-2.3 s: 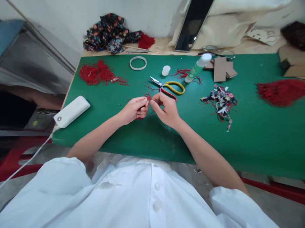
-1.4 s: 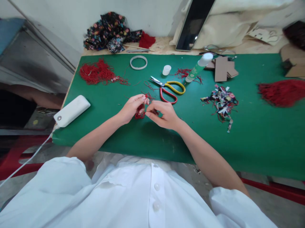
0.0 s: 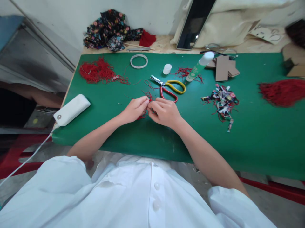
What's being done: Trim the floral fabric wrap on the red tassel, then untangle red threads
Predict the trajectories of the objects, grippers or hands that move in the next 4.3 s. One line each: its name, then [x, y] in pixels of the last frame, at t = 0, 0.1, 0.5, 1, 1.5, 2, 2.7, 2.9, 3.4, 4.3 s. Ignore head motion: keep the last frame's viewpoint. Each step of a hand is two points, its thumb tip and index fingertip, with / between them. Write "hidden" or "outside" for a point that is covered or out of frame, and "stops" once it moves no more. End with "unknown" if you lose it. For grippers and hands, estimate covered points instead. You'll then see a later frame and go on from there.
right hand: [150, 107]/[151, 111] [151, 106]/[151, 111] [151, 106]/[152, 110] [151, 105]/[153, 109] [152, 105]/[153, 109] [152, 105]/[153, 108] [152, 105]/[153, 108] [152, 105]/[152, 108] [153, 104]/[152, 106] [152, 103]/[152, 104]

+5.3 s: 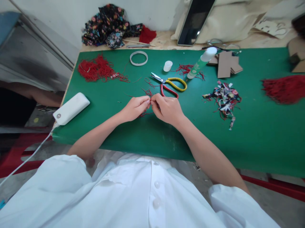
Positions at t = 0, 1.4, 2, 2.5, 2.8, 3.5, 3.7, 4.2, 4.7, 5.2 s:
red tassel: [146, 109] [145, 110] [146, 110] [145, 107] [133, 101] [125, 96] [124, 96] [126, 97] [129, 99] [135, 101]
single red thread: hidden hidden hidden hidden [140, 98] [140, 98] [137, 98] [145, 111] [146, 106] [146, 99]
left hand: [152, 100]/[146, 108] [151, 101]/[146, 108] [152, 100]/[146, 107] [153, 97]/[146, 105] [134, 80]/[130, 87] [116, 71]/[118, 78] [113, 70]/[117, 77] [118, 72]/[119, 80] [122, 73]/[123, 82] [142, 80]/[137, 92]
right hand: [152, 101]/[152, 103] [152, 101]/[152, 103] [152, 101]/[152, 103] [154, 100]/[151, 102] [150, 113]/[150, 108] [152, 103]/[151, 101] [143, 109]/[140, 98] [147, 112]/[152, 113] [139, 110]/[140, 110] [147, 102]/[146, 106]

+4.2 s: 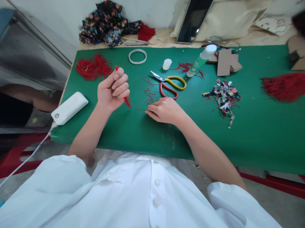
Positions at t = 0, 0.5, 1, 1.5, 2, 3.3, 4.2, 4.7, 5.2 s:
red tassel: [124, 96] [127, 97] [134, 100] [144, 103] [145, 103] [146, 103] [148, 102] [149, 104] [150, 104]
single red thread: [144, 110] [144, 105] [145, 97] [146, 99] [149, 97] [150, 97] [148, 93] hidden hidden
left hand: [116, 70]/[117, 78] [121, 72]/[121, 80] [141, 78]/[136, 91] [153, 92]/[144, 101] [154, 93]/[145, 102] [153, 94]/[146, 103] [154, 98]/[146, 105] [158, 99]/[146, 106] [155, 102]/[148, 108]
right hand: [146, 111]/[152, 112] [139, 109]/[139, 109] [146, 101]/[145, 104] [145, 104]/[144, 105] [150, 100]/[148, 104] [151, 97]/[152, 101] [148, 101]/[147, 93] [150, 99]/[152, 105] [152, 97]/[156, 107]

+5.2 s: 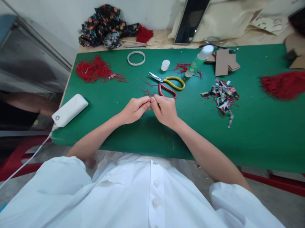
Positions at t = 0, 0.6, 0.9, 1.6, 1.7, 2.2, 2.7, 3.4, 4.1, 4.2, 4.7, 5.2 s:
right hand: [150, 98]/[155, 108] [150, 97]/[154, 108] [150, 98]/[150, 105] [149, 99]/[152, 106] [149, 98]/[152, 106] [149, 98]/[152, 106] [149, 98]/[152, 107] [149, 98]/[153, 107] [149, 98]/[153, 107] [149, 99]/[153, 107] [149, 97]/[153, 107] [148, 99]/[150, 104]

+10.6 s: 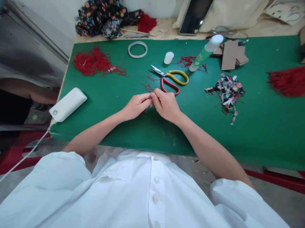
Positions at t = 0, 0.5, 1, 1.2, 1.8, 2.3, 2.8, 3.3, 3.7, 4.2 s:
red tassel: [146, 106] [148, 103] [141, 100] [142, 101] [138, 103] [137, 103] [137, 103] [137, 104] [140, 102] [143, 105]
single red thread: hidden hidden hidden hidden [151, 101] [151, 101] [157, 93] [165, 80] [158, 91] [149, 94]
left hand: [152, 99]/[151, 106] [153, 100]/[151, 106] [139, 75]/[137, 90] [137, 75]/[136, 89] [139, 77]/[136, 87] [140, 75]/[136, 86] [141, 77]/[138, 87] [143, 79]/[139, 89] [147, 81]/[141, 89] [154, 87]/[146, 96]
right hand: [151, 94]/[154, 101] [150, 92]/[157, 102] [139, 113]/[138, 102] [142, 107]/[141, 110] [148, 122]/[150, 126] [152, 96]/[150, 93] [148, 94]/[148, 96] [170, 78]/[168, 83] [158, 88]/[163, 87] [147, 94]/[151, 95]

